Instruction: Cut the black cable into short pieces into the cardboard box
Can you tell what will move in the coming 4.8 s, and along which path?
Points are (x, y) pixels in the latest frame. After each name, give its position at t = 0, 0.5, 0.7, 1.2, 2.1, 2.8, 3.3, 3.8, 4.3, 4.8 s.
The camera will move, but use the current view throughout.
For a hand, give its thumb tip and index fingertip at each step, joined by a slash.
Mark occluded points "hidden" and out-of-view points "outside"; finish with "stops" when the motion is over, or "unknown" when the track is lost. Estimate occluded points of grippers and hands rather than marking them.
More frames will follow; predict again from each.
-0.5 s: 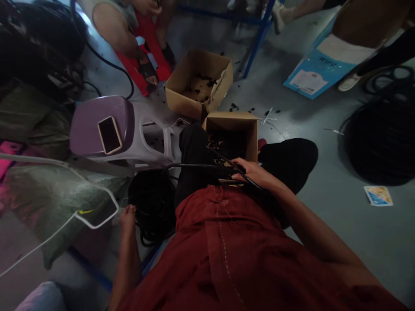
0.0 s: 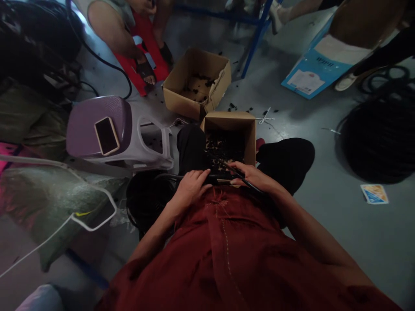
black cable: (185, 177) (183, 167) (183, 167) (188, 182) (222, 169) (211, 156) (215, 160) (218, 160) stops
large scissors: (235, 171) (234, 174) (237, 166) (235, 164) (243, 166) (238, 171) (234, 172) stops
left hand: (209, 184)/(209, 171) (150, 180)/(151, 175) (150, 187)/(151, 183) (173, 195)/(175, 191) (229, 170)/(231, 174) (213, 158)/(216, 155) (217, 160)/(220, 156) (219, 162)/(222, 158) (220, 162)/(223, 163) (221, 162)/(222, 164)
right hand: (233, 182)/(226, 170) (232, 183)/(227, 172) (235, 179)/(232, 169) (233, 179)/(232, 171) (237, 171)/(236, 161) (233, 177)/(233, 171) (226, 174)/(227, 166) (228, 174)/(227, 168) (232, 176)/(228, 170) (233, 177)/(229, 172)

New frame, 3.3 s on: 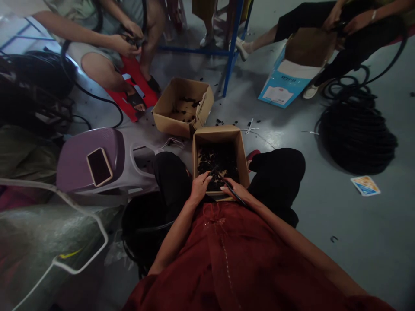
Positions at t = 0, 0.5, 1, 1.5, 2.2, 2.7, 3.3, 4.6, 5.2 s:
large scissors: (228, 186) (227, 184) (229, 186) (229, 186) (228, 185) (228, 184) (227, 183) (226, 178) (226, 165)
left hand: (211, 177)/(213, 172) (213, 178)/(215, 174) (213, 178)/(216, 178) (214, 178)/(216, 179) (212, 177)/(214, 183) (209, 177)/(209, 177) (210, 180)/(209, 175) (212, 179)/(213, 176) (220, 185)/(217, 173)
right hand: (221, 189)/(221, 180) (223, 188)/(222, 182) (228, 190)/(223, 184) (228, 190)/(225, 186) (226, 189)/(223, 183) (224, 189)/(222, 182) (222, 188)/(223, 182) (226, 186)/(226, 183) (220, 175)/(222, 169)

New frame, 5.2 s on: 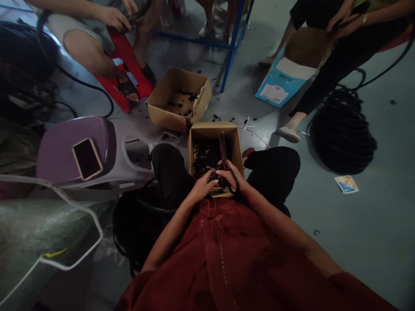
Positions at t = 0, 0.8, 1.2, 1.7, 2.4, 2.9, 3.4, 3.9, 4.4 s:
black cable: (212, 175) (202, 162) (204, 164) (207, 165) (208, 167) (208, 169) (209, 171) stops
large scissors: (224, 161) (225, 175) (223, 176) (223, 176) (224, 178) stops
left hand: (217, 181)/(214, 169) (200, 166)/(201, 162) (204, 168)/(206, 165) (206, 170)/(208, 167) (207, 172)/(210, 169) (207, 168)/(205, 179) (208, 171)/(209, 176) (208, 175)/(208, 175) (209, 177)/(209, 174)
right hand: (218, 171)/(220, 165) (220, 180)/(221, 174) (218, 182)/(218, 174) (218, 181)/(217, 174) (220, 181)/(219, 177) (220, 181)/(220, 179) (219, 181)/(219, 177) (221, 181)/(220, 177) (222, 182)/(223, 178)

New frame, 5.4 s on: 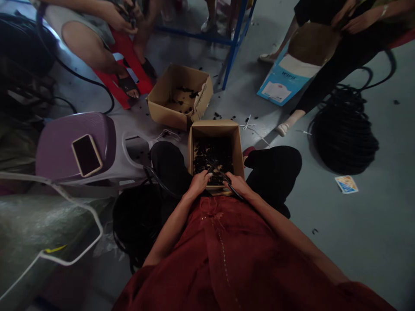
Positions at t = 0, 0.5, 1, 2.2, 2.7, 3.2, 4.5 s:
black cable: (209, 173) (209, 172) (212, 175) (196, 158) (198, 158) (202, 162) (205, 165)
large scissors: (224, 176) (224, 173) (226, 164) (227, 170) (225, 176) (221, 173) (222, 173)
left hand: (210, 174)/(210, 180) (210, 173)/(211, 177) (215, 179)/(218, 178) (195, 165)/(195, 158) (197, 165)/(199, 159) (200, 168)/(204, 162) (204, 171)/(207, 165)
right hand: (225, 182)/(224, 179) (224, 180)/(224, 177) (219, 173)/(221, 167) (223, 179)/(224, 174) (218, 182)/(219, 174) (215, 178)/(216, 172) (218, 177)/(217, 175)

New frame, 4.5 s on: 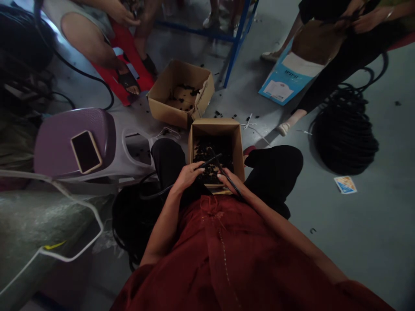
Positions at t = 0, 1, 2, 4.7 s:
large scissors: (223, 172) (223, 173) (229, 166) (221, 171)
left hand: (204, 169)/(208, 164) (205, 169)/(204, 177) (207, 173)/(209, 175) (203, 164)/(205, 162)

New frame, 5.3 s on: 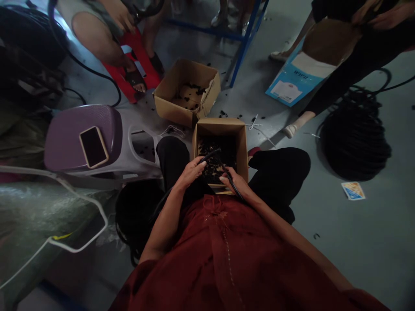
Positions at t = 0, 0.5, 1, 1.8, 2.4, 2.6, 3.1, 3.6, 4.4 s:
black cable: (206, 157) (207, 159) (208, 161) (210, 164) (211, 162) (211, 162) (210, 168) stops
right hand: (221, 178)/(221, 170) (220, 179)/(220, 168) (220, 178)/(220, 170) (224, 178)/(224, 174) (223, 178)/(223, 172) (223, 179)/(222, 172) (224, 182)/(223, 180) (224, 184)/(225, 183) (226, 176)/(228, 174)

